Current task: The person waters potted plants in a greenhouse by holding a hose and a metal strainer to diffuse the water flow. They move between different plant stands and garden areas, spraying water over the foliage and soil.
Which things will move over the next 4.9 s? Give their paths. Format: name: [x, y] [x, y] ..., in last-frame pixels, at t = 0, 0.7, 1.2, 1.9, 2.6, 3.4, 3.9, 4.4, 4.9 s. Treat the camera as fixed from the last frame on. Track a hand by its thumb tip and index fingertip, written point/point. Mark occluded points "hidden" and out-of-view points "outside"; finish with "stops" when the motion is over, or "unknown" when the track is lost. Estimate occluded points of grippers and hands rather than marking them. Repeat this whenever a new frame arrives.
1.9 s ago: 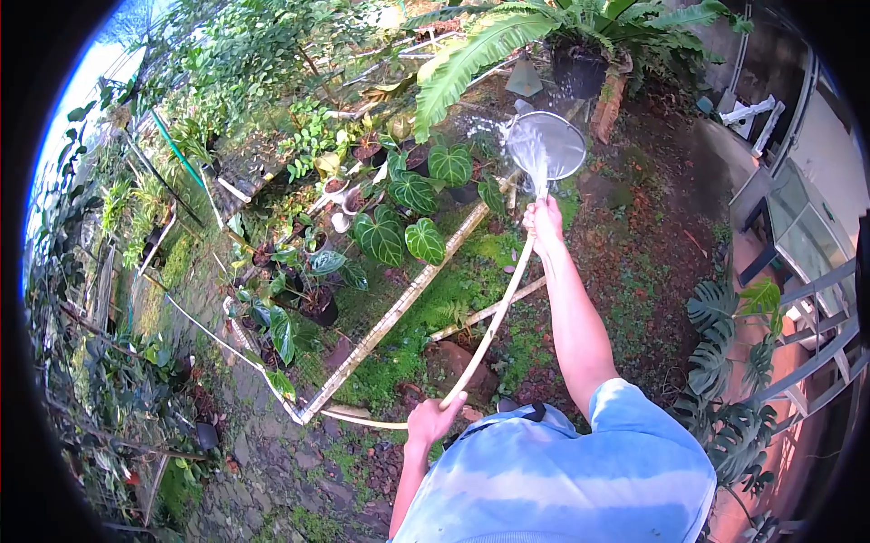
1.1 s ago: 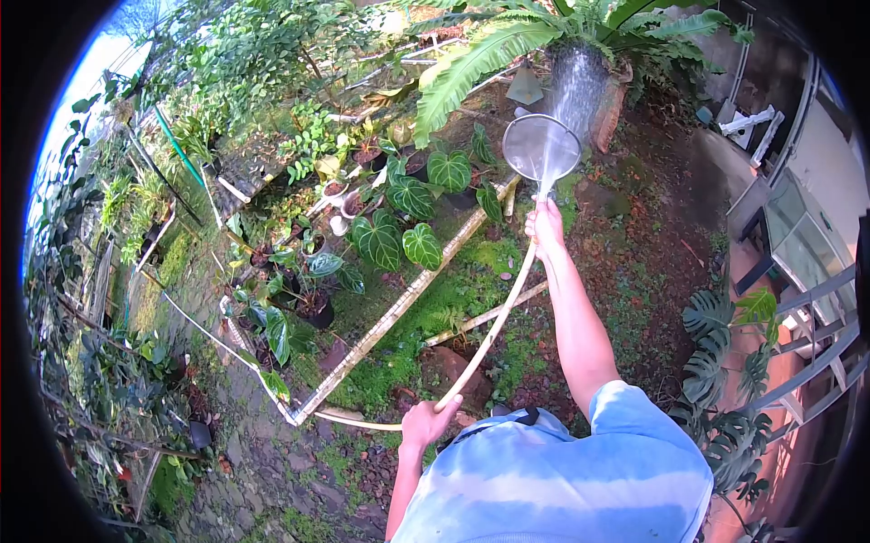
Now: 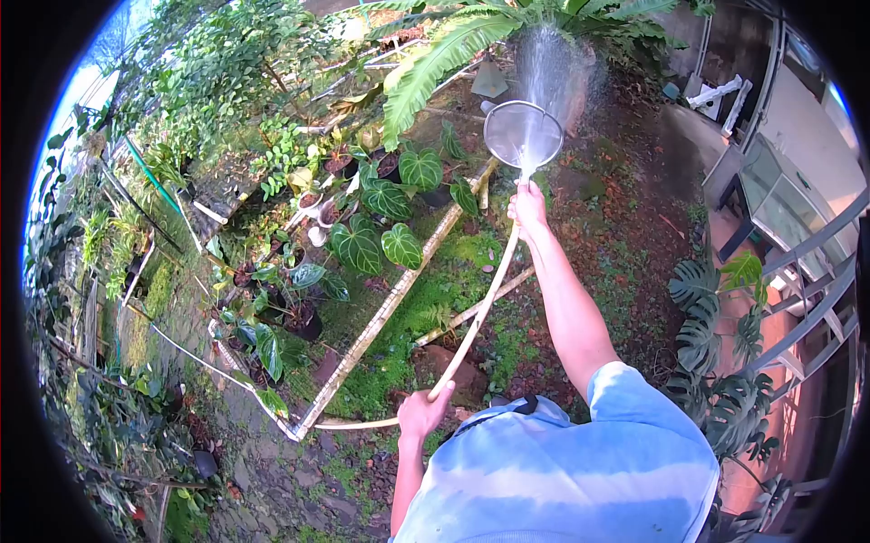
round metal mesh strainer: [523, 136] [527, 116] [530, 115] [524, 122] [522, 123] [526, 123] [527, 123] [521, 122] [524, 128]
cream garden hose: [487, 304] [497, 275] [502, 271] [498, 278] [496, 278] [498, 273] [497, 272] [492, 278] [495, 279]
left hand: [452, 385]/[437, 405] [465, 342]/[450, 364] [472, 335]/[460, 359] [470, 344]/[458, 368] stops
right hand: [522, 181]/[516, 182] [527, 161]/[522, 162] [532, 161]/[526, 161] [525, 169]/[519, 170] stops

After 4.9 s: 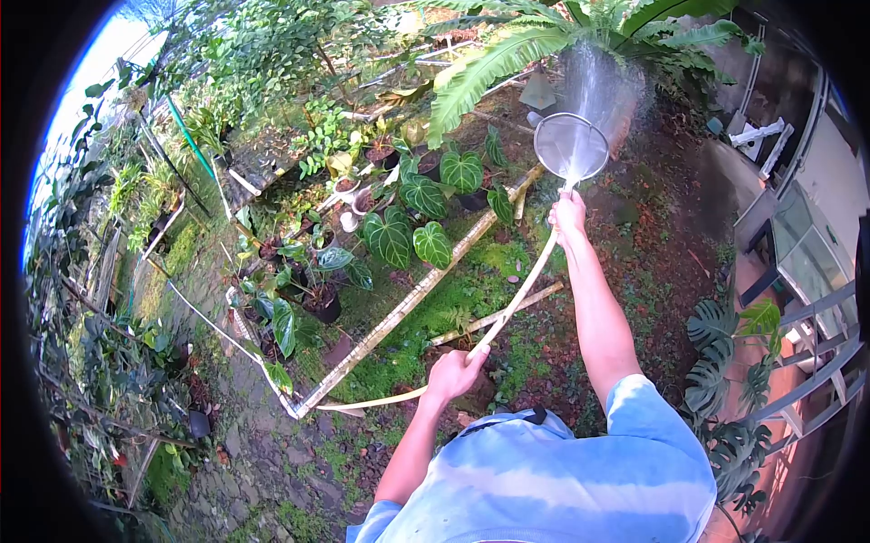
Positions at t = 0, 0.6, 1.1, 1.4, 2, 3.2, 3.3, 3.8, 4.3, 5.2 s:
round metal mesh strainer: [571, 147] [564, 145] [579, 143] [551, 162] [547, 258] [647, 157] [645, 156] [632, 145] [638, 143] [580, 196]
cream garden hose: [522, 292] [523, 294] [523, 297] [511, 329] [514, 482] [606, 329] [605, 322] [592, 308] [579, 304] [564, 341]
left hand: [486, 350]/[469, 374] [488, 356]/[471, 380] [461, 376]/[448, 392] [472, 417]/[460, 440] outside [556, 414]/[529, 431] [557, 406]/[530, 425] [549, 381]/[526, 402] [531, 378]/[510, 400] [514, 405]/[494, 427]
right hand: [565, 190]/[559, 191] [562, 190]/[556, 191] [576, 187]/[570, 186] [549, 206]/[544, 207] [541, 298]/[541, 303] [643, 202]/[637, 200] [642, 200]/[636, 198] [629, 185]/[624, 188] [629, 184]/[623, 184] [590, 233]/[585, 232]

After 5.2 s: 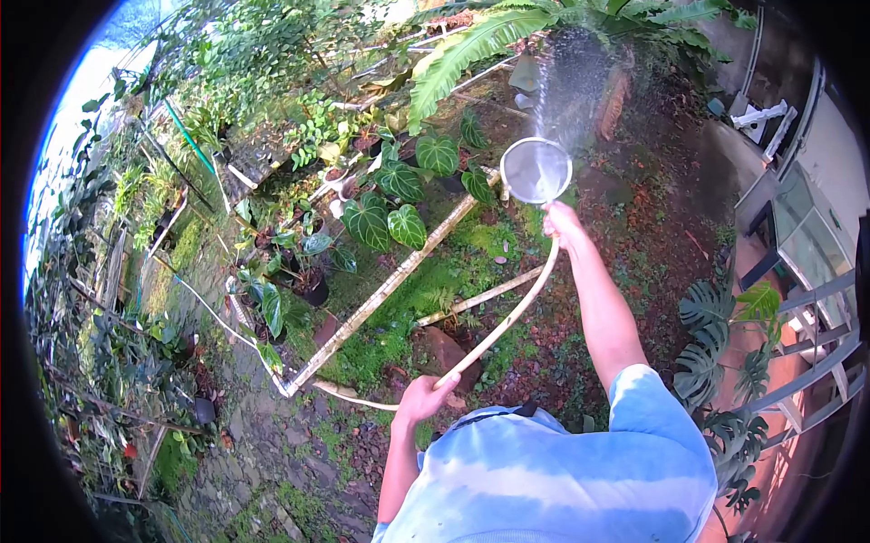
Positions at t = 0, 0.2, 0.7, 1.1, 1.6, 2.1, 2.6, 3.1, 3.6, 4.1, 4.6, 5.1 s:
round metal mesh strainer: [536, 171] [568, 172] [602, 133] [598, 124] [593, 127] [590, 125] [597, 129] [596, 127] [592, 130] [591, 126] [459, 211] [407, 241]
cream garden hose: [514, 316] [513, 306] [541, 281] [549, 279] [538, 286] [536, 285] [541, 283] [532, 285] [537, 286] [532, 283] [467, 348] [376, 399]
left hand: [457, 378]/[442, 400] [458, 375]/[445, 397] [489, 353]/[472, 377] [497, 353]/[480, 374] [486, 354]/[471, 373] [485, 354]/[469, 376] [487, 351]/[470, 373] [481, 346]/[465, 368] [484, 352]/[469, 370] [484, 349]/[469, 366] [416, 408]/[408, 423] [335, 453]/[335, 462]
right hand: [548, 208]/[543, 207] [559, 208]/[556, 209] [594, 171]/[589, 172] [595, 167]/[589, 167] [590, 169]/[584, 170] [587, 168]/[581, 168] [593, 171]/[586, 171] [591, 167]/[585, 170] [589, 172]/[583, 172] [586, 168]/[581, 167] [481, 242]/[483, 244] [417, 282]/[414, 283]

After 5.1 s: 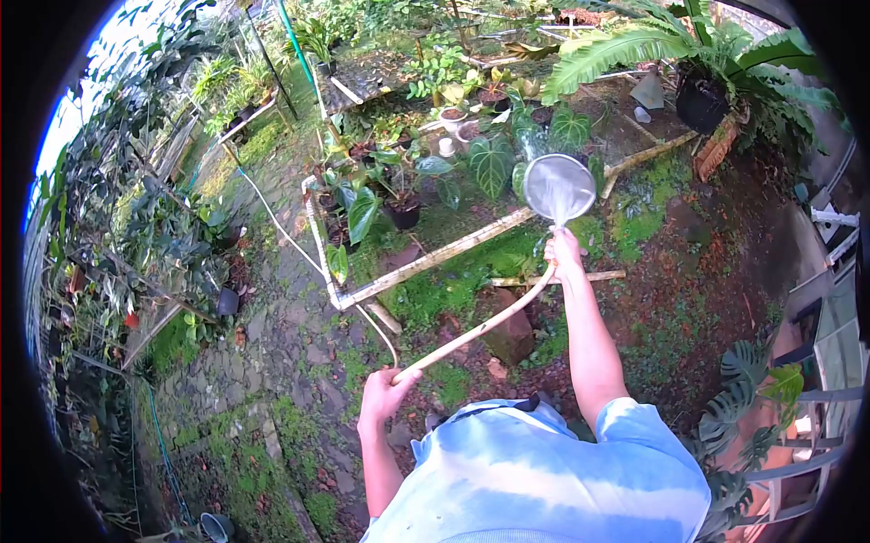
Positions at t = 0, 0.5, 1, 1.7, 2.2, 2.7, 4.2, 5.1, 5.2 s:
round metal mesh strainer: [559, 187] [472, 203] [394, 248] [298, 289] [222, 347] [193, 369] [188, 335] [205, 322] [224, 314]
cream garden hose: [483, 329] [381, 347] [343, 383] [302, 412] [260, 441] [240, 442] [222, 400] stops
left hand: [418, 375]/[407, 386] [315, 386]/[314, 397] [295, 427]/[298, 436] [283, 460]/[279, 465] [255, 468]/[258, 477] [240, 467]/[250, 477] [214, 421]/[219, 433] [207, 414]/[209, 424] [208, 410]/[209, 418]
right hand: [554, 228]/[550, 228] [470, 244]/[467, 243] [398, 283]/[399, 286] [312, 316]/[312, 319] [241, 372]/[242, 375] [214, 391]/[216, 393] [206, 350]/[207, 354] [216, 347]/[217, 349] [229, 344]/[230, 346]

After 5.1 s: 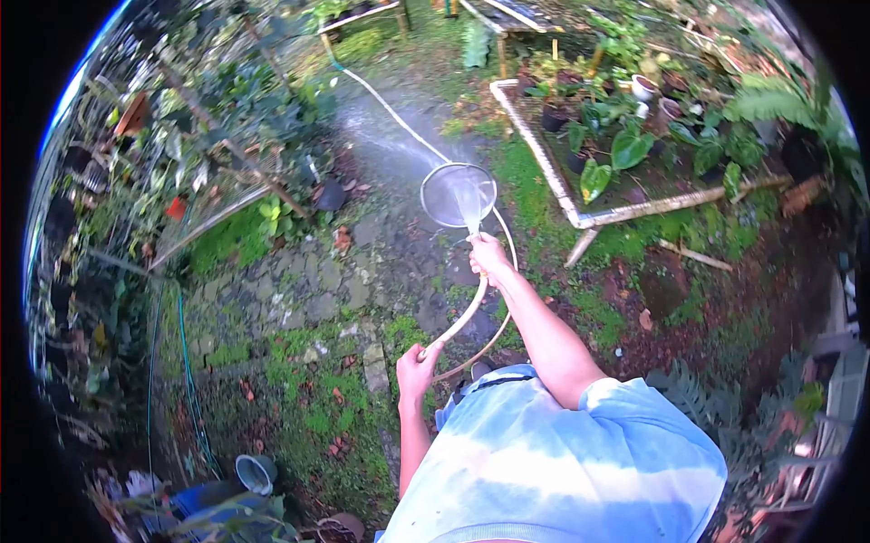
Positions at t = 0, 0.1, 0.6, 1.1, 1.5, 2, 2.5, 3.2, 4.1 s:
round metal mesh strainer: [458, 195] [512, 192] [626, 231] [659, 253] [701, 277] [707, 285] [699, 301] [704, 320] [750, 397]
cream garden hose: [465, 318] [478, 312] [546, 325] [580, 348] [621, 364] [633, 381] [609, 400] [619, 429] [669, 487]
left hand: [439, 345]/[428, 362] [450, 338]/[434, 352] [508, 339]/[484, 344] [544, 366]/[521, 369] [582, 379]/[557, 382] [599, 395]/[576, 399] [571, 416]/[548, 419] [578, 444]/[557, 444] [636, 505]/[618, 504]
right hand: [474, 237]/[468, 241] [508, 236]/[504, 239] [604, 270]/[598, 269] [636, 290]/[629, 288] [676, 315]/[669, 311] [687, 322]/[678, 321] [675, 338]/[664, 338] [681, 365]/[672, 364] [724, 434]/[717, 430]

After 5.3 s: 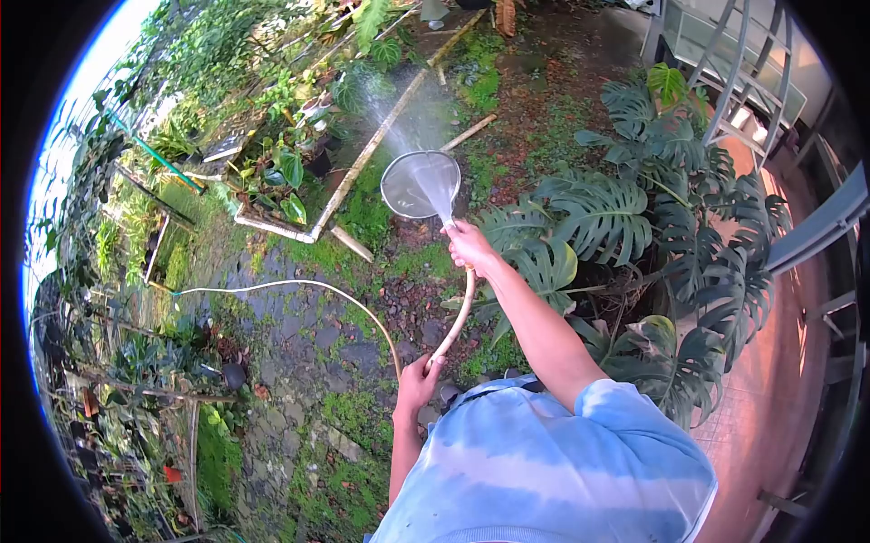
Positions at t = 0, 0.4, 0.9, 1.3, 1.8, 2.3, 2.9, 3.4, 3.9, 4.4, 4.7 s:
round metal mesh strainer: [421, 185] [469, 202] [507, 229] [596, 269] [649, 291] [658, 300] [674, 271] [671, 255] [677, 262] [636, 309] [597, 325]
cream garden hose: [462, 314] [483, 333] [493, 363] [526, 379] [573, 369] [611, 371] [601, 348] [596, 341] [606, 342] [560, 358] [496, 352]
left hand: [442, 359]/[436, 370] [459, 369]/[448, 382] [461, 395]/[446, 406] [494, 405]/[474, 413] [551, 391]/[525, 400] [593, 388]/[568, 397] [580, 372]/[555, 384] [576, 365]/[551, 378] [586, 370]/[561, 381] [540, 383]/[516, 396] [461, 373]/[443, 385]
right hand: [450, 227]/[444, 235] [487, 245]/[481, 251] [517, 277]/[508, 279] [582, 308]/[576, 308] [626, 317]/[621, 318] [646, 328]/[642, 328] [647, 298]/[646, 297] [649, 282]/[643, 281] [656, 288]/[649, 289] [607, 323]/[607, 323] [559, 327]/[558, 326]

